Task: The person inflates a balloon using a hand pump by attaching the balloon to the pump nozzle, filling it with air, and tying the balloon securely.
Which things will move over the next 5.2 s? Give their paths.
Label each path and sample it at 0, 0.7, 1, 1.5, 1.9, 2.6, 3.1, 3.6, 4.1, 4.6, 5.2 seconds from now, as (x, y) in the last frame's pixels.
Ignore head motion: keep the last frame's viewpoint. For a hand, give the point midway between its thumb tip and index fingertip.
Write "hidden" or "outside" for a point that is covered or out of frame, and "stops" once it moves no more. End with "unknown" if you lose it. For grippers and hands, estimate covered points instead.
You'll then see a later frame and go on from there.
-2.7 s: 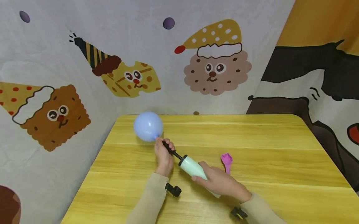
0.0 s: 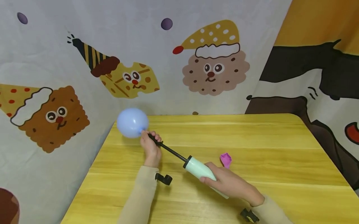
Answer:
light blue balloon: (132, 123) (147, 125) (150, 127) (144, 125) (134, 124) (147, 126) (146, 129) (133, 128) (142, 126) (148, 128) (142, 121)
mint green hand pump with black nozzle: (198, 169) (192, 167) (191, 166) (192, 167) (198, 170) (190, 166) (188, 166) (195, 173) (190, 168) (189, 166) (197, 168)
left hand: (147, 132) (161, 138) (165, 140) (157, 136) (150, 134) (163, 139) (158, 139) (146, 138) (156, 139) (164, 141) (154, 130)
right hand: (202, 173) (195, 172) (192, 168) (196, 170) (201, 175) (192, 169) (191, 170) (198, 176) (192, 172) (191, 168) (200, 171)

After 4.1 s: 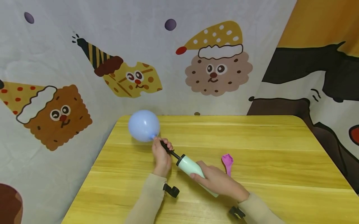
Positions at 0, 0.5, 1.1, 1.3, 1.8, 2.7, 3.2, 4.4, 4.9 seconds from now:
light blue balloon: (144, 126) (151, 128) (145, 121) (143, 120) (151, 123) (146, 121) (149, 123) (154, 124) (156, 117)
mint green hand pump with black nozzle: (191, 168) (191, 166) (199, 168) (198, 168) (192, 163) (197, 168) (191, 164) (192, 166) (208, 159)
left hand: (158, 139) (166, 141) (156, 130) (159, 132) (168, 136) (156, 132) (161, 135) (163, 135) (168, 133)
right hand: (193, 172) (192, 168) (202, 171) (201, 171) (194, 166) (200, 171) (193, 167) (195, 169) (212, 163)

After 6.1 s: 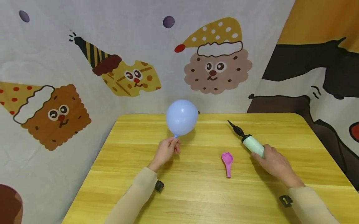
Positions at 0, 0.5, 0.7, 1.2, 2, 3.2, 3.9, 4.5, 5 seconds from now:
light blue balloon: (182, 118) (185, 120) (187, 120) (198, 122) (197, 121) (215, 111) (194, 123) (183, 134) (173, 139)
left hand: (180, 142) (182, 144) (184, 145) (195, 147) (203, 150) (206, 157) (200, 151) (199, 145) (192, 146)
right hand: (260, 153) (259, 149) (249, 144) (211, 142) (198, 144) (214, 127) (202, 141) (197, 151) (195, 152)

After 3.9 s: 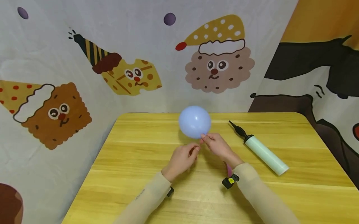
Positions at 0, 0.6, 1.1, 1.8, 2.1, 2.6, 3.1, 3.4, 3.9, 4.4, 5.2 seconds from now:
light blue balloon: (195, 122) (184, 134) (174, 139) (159, 137) (166, 137) (167, 140) (173, 139) (172, 137) (162, 134) (174, 154) (186, 175)
left hand: (201, 151) (200, 145) (193, 146) (177, 141) (186, 143) (189, 145) (198, 154) (192, 149) (182, 139) (192, 144) (197, 140)
right hand: (203, 140) (198, 151) (196, 151) (202, 153) (199, 151) (198, 153) (202, 155) (208, 155) (219, 156) (217, 136) (207, 129)

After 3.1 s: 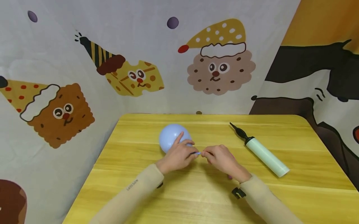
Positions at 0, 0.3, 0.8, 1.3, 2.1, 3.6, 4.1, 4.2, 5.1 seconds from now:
light blue balloon: (174, 139) (173, 137) (164, 134) (176, 154) (187, 175) (188, 162) (185, 155) (186, 155) (196, 164)
left hand: (199, 155) (194, 150) (183, 140) (193, 144) (198, 140) (205, 140) (205, 142) (204, 143) (202, 139)
right hand: (203, 156) (209, 155) (220, 156) (218, 136) (208, 130) (207, 148) (205, 147) (204, 146) (208, 137)

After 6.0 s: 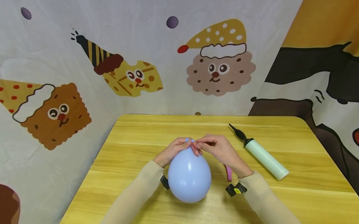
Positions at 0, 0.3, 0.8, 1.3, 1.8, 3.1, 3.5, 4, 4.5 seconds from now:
light blue balloon: (190, 176) (189, 176) (190, 178) (190, 177) (192, 177) (196, 174) (200, 174) (196, 172) (194, 172)
left hand: (196, 146) (197, 147) (198, 148) (197, 148) (198, 146) (202, 144) (204, 145) (202, 144) (199, 144)
right hand: (196, 145) (197, 146) (198, 147) (198, 147) (199, 147) (208, 153) (209, 147) (207, 144) (204, 144)

